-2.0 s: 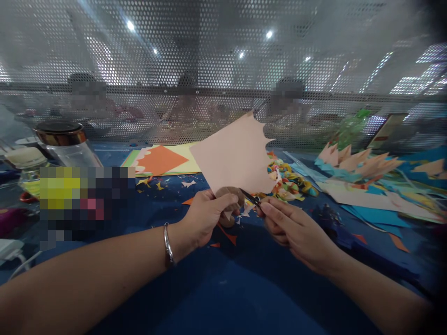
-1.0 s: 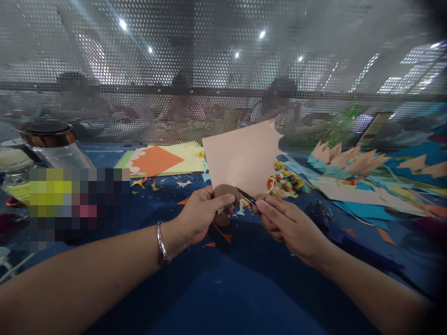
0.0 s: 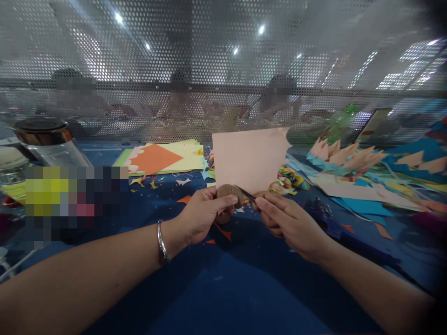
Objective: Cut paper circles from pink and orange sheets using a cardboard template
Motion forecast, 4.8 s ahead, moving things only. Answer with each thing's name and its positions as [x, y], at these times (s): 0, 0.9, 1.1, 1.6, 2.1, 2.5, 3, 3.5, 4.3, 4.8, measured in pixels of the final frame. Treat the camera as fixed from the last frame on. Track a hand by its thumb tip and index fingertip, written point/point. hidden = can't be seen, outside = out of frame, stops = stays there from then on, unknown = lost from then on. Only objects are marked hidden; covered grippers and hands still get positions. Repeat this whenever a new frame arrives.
pink paper sheet: [250, 159] [250, 167] [255, 164] [268, 167] [268, 171] [263, 174] [257, 179] [257, 183] [254, 187] [252, 189]
left hand: [247, 197]/[239, 202] [247, 200]/[239, 197] [249, 201]/[239, 200] [251, 200]/[236, 203] [253, 202]/[236, 204] [254, 204]/[238, 205] [252, 203]/[243, 200] [252, 207]/[245, 203] [244, 208]/[243, 205] [242, 210]/[244, 203]
right hand: [255, 196]/[256, 212] [257, 196]/[261, 213] [258, 197]/[260, 214] [260, 196]/[266, 213] [260, 197]/[264, 213] [263, 196]/[266, 214] [263, 196]/[264, 213] [263, 197]/[264, 212] [261, 199]/[263, 214] [262, 200]/[264, 216]

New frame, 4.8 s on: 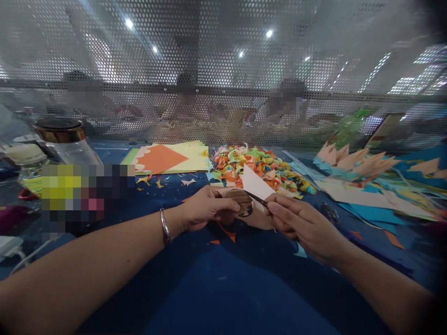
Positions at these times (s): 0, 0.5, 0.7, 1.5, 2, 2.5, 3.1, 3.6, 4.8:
larger round cardboard template: [238, 199] [238, 200] [237, 200] [237, 200] [238, 201] [240, 202] [238, 203] [239, 205] [244, 206]
left hand: [246, 211]/[249, 205] [243, 213]/[248, 207] [243, 214]/[247, 207] [242, 215]/[249, 209] [243, 216]/[250, 211] [245, 218]/[253, 210] [243, 219]/[254, 213] [243, 220]/[249, 220] [260, 208]/[254, 217]

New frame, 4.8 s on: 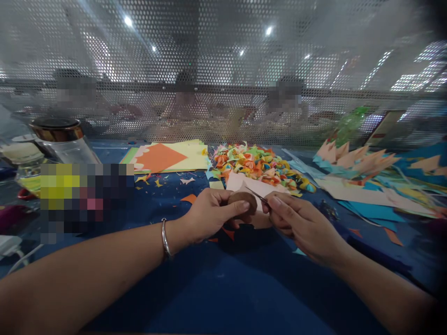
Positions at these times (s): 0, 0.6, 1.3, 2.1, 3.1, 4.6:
left hand: [258, 206]/[252, 215] [256, 209]/[249, 218] [255, 207]/[248, 218] [258, 210]/[248, 215] [258, 220]/[244, 228] [253, 202]/[248, 206]
right hand: [269, 197]/[268, 216] [268, 198]/[270, 221] [269, 198]/[273, 222] [269, 199]/[275, 222] [268, 203]/[276, 224] [274, 196]/[266, 213]

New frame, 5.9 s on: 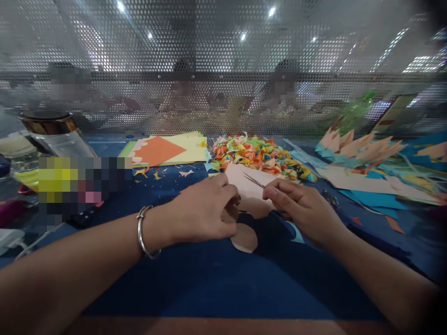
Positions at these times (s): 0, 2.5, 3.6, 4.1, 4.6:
pink paper sheet: [253, 189] [238, 159] stops
small scissors: [261, 185] hidden [268, 177] [266, 175] [269, 168]
larger round cardboard template: [233, 213] [201, 211] stops
orange paper sheet: [159, 151] [159, 151] [162, 149] [160, 153] [176, 114]
left hand: [234, 227]/[235, 213] [210, 166]/[218, 154] [167, 166]/[164, 159] [171, 166]/[171, 159] [176, 130]/[185, 126]

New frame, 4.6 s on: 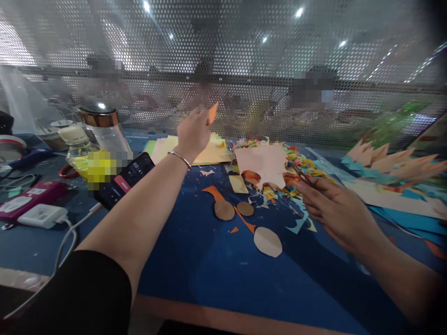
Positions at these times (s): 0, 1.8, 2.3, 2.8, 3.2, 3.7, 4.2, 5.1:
small scissors: [300, 174] [345, 152] [265, 202] [260, 204] [284, 185] [300, 173] [328, 158] [325, 162]
orange paper sheet: [212, 114] hidden [244, 118] [265, 126] [292, 142] [280, 117] [294, 128] [307, 108]
smaller round cardboard template: [245, 208] [245, 208] [245, 208] [246, 205] [263, 189] [286, 167] [317, 157] [316, 157]
right hand: [293, 182]/[300, 191] [318, 162]/[335, 167] [252, 207]/[259, 202] [250, 208]/[251, 198] [269, 188]/[271, 177] [287, 175]/[293, 168] [313, 164]/[319, 158] [312, 161]/[316, 159]

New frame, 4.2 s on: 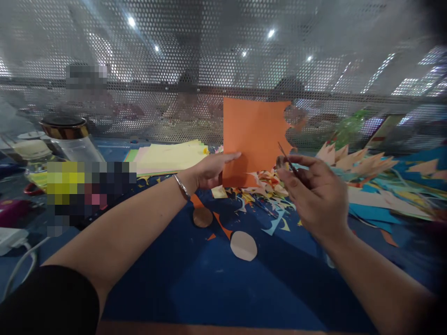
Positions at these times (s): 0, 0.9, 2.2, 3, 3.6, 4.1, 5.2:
small scissors: [290, 163] [288, 166] [282, 166] [269, 173] [253, 188] [265, 186] [250, 202]
orange paper sheet: [255, 138] [262, 121] [254, 124] [243, 138] [224, 133] [245, 147] [247, 166]
left hand: [242, 154]/[246, 162] [247, 146]/[266, 156] [240, 142]/[248, 142] [237, 151]/[241, 152] [221, 143]/[227, 143] [235, 160]/[237, 163] [240, 185]/[244, 190]
right hand: [277, 169]/[284, 163] [276, 166]/[282, 164] [271, 168]/[277, 168] [261, 179]/[268, 173] [245, 191]/[250, 187] [253, 188]/[257, 180] [242, 209]/[240, 193]

